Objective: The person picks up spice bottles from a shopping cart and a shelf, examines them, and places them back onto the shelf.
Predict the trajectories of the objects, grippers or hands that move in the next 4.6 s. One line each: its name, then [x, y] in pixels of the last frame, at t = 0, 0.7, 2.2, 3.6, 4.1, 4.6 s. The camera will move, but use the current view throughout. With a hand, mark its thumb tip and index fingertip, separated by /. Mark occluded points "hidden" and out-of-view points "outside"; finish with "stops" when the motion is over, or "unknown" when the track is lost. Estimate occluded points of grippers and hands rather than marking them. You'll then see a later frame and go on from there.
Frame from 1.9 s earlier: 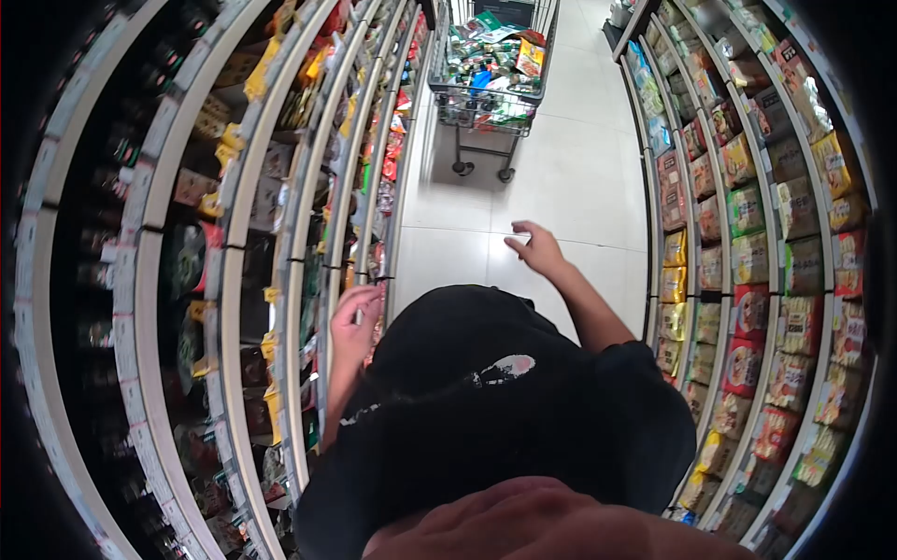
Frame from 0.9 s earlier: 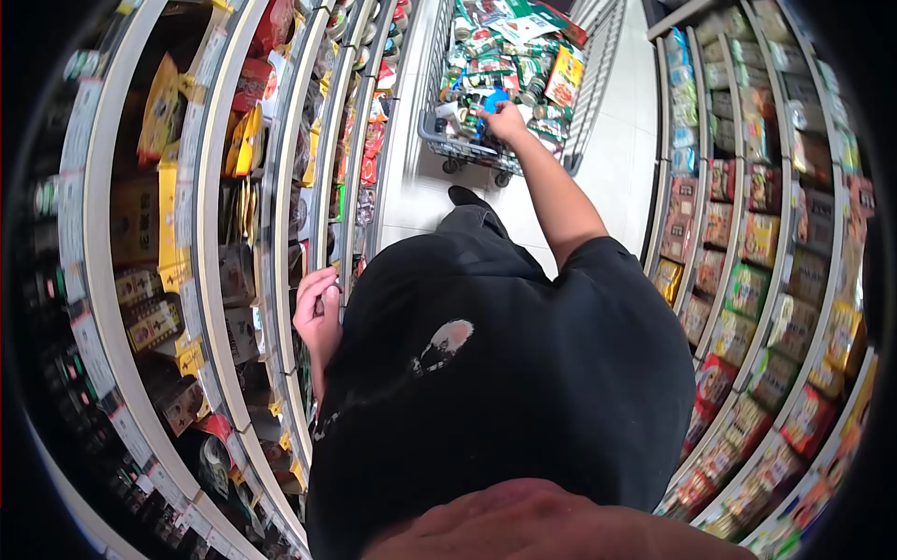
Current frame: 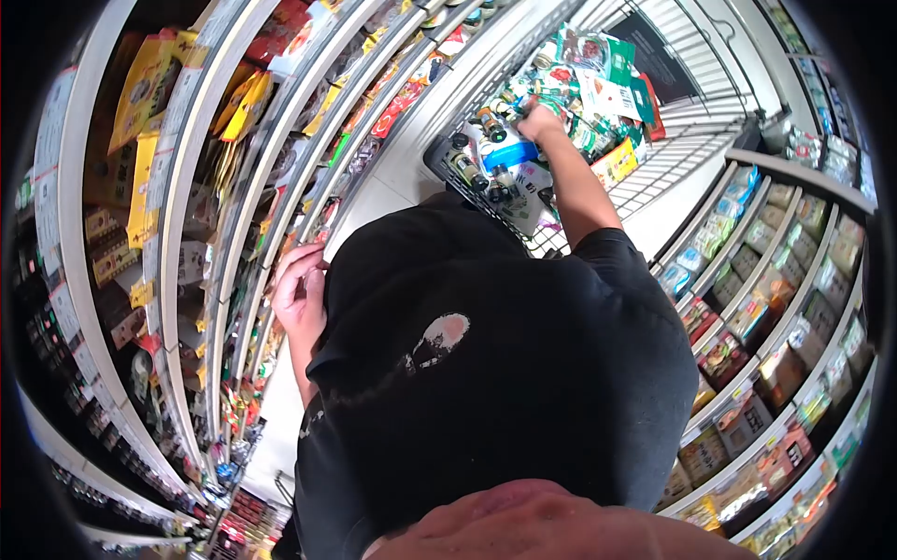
left hand: [316, 268]/[320, 254] [315, 303]/[309, 291] [215, 436]/[193, 420] [202, 436]/[196, 419] [210, 438]/[189, 412] [209, 442]/[186, 412]
right hand: [519, 123]/[531, 110] [525, 129]/[532, 118] [154, 441]/[137, 431] [167, 451]/[148, 429] [156, 431]/[147, 410] [157, 444]/[139, 422]

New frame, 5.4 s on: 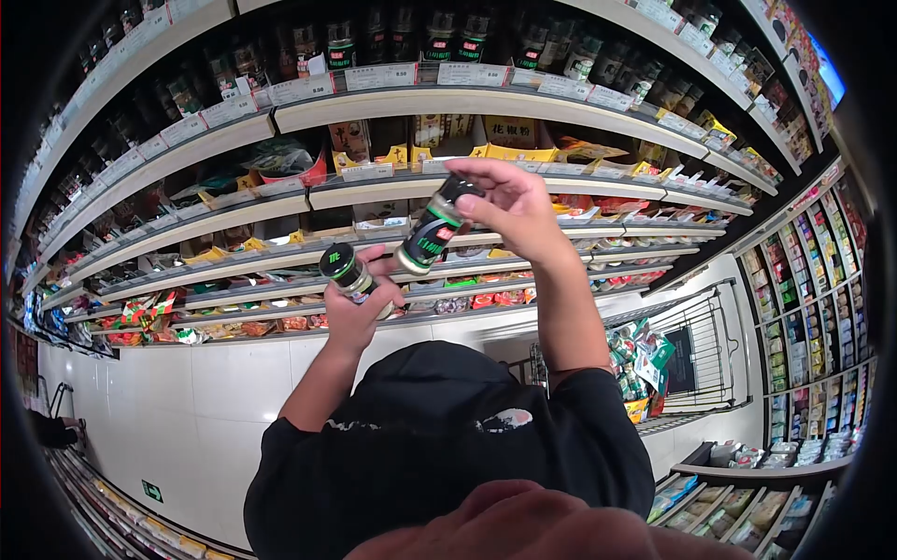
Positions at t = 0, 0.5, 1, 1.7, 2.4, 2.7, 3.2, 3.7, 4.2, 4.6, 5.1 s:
black-capped spice bottle with black and green label: [437, 224] [544, 118] [530, 35] [503, 41] [502, 41] [527, 44] [527, 44] [527, 44] [527, 44] [527, 44] hidden
McCormick glass spice bottle with green-rimmed black cap: [355, 280] [326, 317] [334, 332] [327, 304] [356, 216] [346, 162] [385, 152] [359, 222] [285, 269] [231, 305] [200, 302]
left hand: [391, 287]/[380, 250] [319, 312]/[339, 291] [336, 337]/[336, 322] [326, 311]/[330, 287] [349, 224]/[365, 204] [329, 167]/[352, 145] [356, 148]/[396, 128] [314, 246]/[340, 211] [245, 299]/[265, 263] [237, 353]/[217, 317] [203, 345]/[199, 318]
right hand: [461, 202]/[451, 164] [576, 123]/[585, 92] [535, 40]/[543, 13] [505, 30]/[508, 15] [508, 28]/[505, 17] [488, 45]/[491, 21] [390, 80]/[385, 56] [387, 176]/[379, 152] [299, 239]/[301, 218] [229, 268]/[229, 248] [179, 267]/[188, 250]

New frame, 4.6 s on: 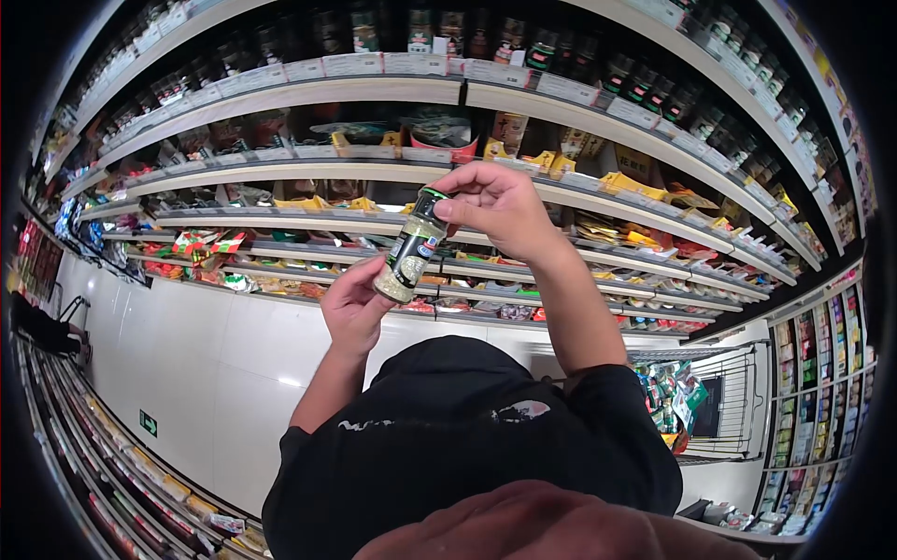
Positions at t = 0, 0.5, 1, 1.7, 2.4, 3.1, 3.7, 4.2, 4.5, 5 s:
McCormick glass spice bottle with green-rimmed black cap: [415, 246] [371, 236] [371, 238] [374, 244] [387, 239] [403, 259] [358, 244] [315, 87] [323, 95] [313, 266]
left hand: [393, 299]/[378, 257] [345, 283]/[344, 254] [348, 291]/[347, 261] [351, 299]/[349, 270] [366, 291]/[362, 263] [418, 300]/[400, 260] [366, 267]/[345, 238] [333, 285]/[309, 257] [322, 297]/[301, 275] [343, 301]/[316, 268]
right hand: [443, 207]/[439, 189] [380, 188]/[385, 176] [374, 190]/[380, 176] [378, 197]/[378, 177] [393, 189]/[395, 172] [392, 270]/[391, 230] [356, 259]/[351, 222] [327, 51]/[338, 33] [315, 54]/[330, 36] [315, 279]/[301, 245]

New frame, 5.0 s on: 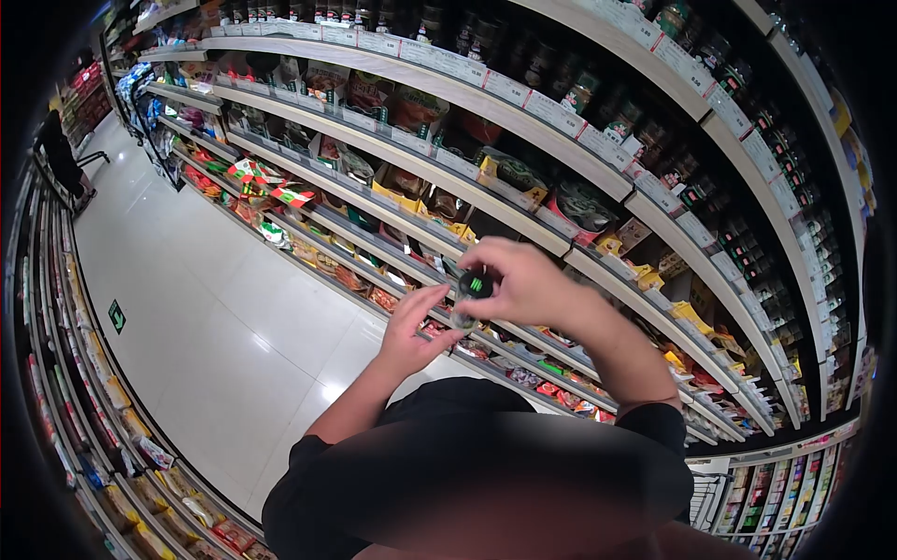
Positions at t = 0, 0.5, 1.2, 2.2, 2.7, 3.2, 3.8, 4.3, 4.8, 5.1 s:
McCormick glass spice bottle with green-rimmed black cap: [471, 295] [464, 312] [491, 311] [458, 226] [383, 5] [383, 4] [404, 19] [404, 20] hidden hidden
left hand: [460, 332]/[447, 289] [465, 342]/[457, 311] [482, 346]/[477, 316] [439, 217]/[462, 247] [318, 174]/[367, 200] [298, 178]/[345, 206] [300, 180]/[340, 207] unknown
right hand: [467, 308]/[467, 268] [470, 323]/[470, 284] [498, 318]/[500, 285] [467, 223]/[475, 192] outside [389, 7]/outside [401, 13]/[418, 2] [410, 9]/[415, 9] [468, 185]/[482, 183] [493, 445]/[496, 453]

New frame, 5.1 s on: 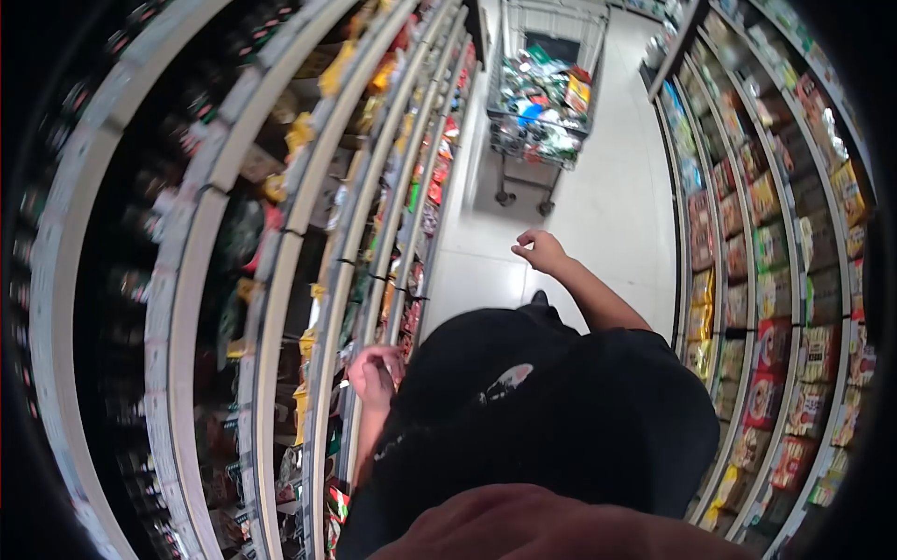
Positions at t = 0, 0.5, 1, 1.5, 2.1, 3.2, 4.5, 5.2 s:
black-capped spice bottle with black and green label: hidden hidden hidden hidden [516, 82] [453, 63] [471, 34] outside
spice bottle with teal-green cap and label: hidden hidden hidden hidden hidden [476, 52] [448, 45] [455, 9]
left hand: [363, 366]/[393, 348] [500, 190]/[513, 203] [466, 129]/[477, 139] [446, 95]/[458, 104] [448, 69]/[460, 84] [457, 109]/[473, 112] [466, 37]/[446, 42] [473, 6]/[455, 10]
right hand: [510, 250]/[518, 243] [568, 223]/[570, 222] [549, 155]/[553, 154] [560, 103]/[556, 94] [527, 82]/[521, 77] [467, 71]/[462, 56] [456, 18]/[452, 15] outside

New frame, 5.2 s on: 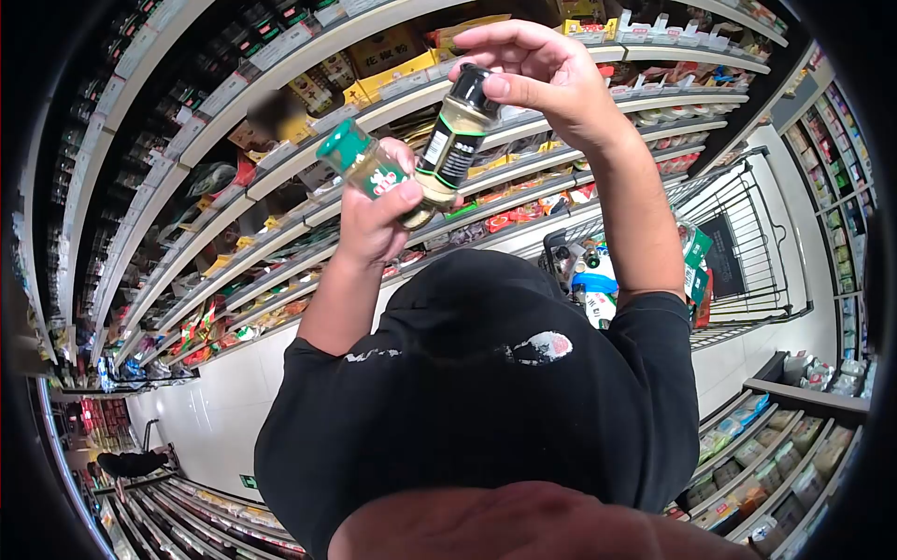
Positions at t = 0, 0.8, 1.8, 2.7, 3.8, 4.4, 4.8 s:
black-capped spice bottle with black and green label: [457, 136] [279, 238] [336, 89] [189, 68] [221, 59] stops
spice bottle with teal-green cap and label: [376, 174] [258, 273] [320, 273] [276, 309] stops
left hand: [417, 185]/[411, 162] [282, 269]/[274, 254] [303, 261]/[332, 254] [266, 317]/[274, 279] stops
right hand: [490, 82]/[464, 47] [238, 209]/[277, 182] [347, 59]/[359, 36] [177, 74]/[196, 38] [204, 60]/[220, 40] stops

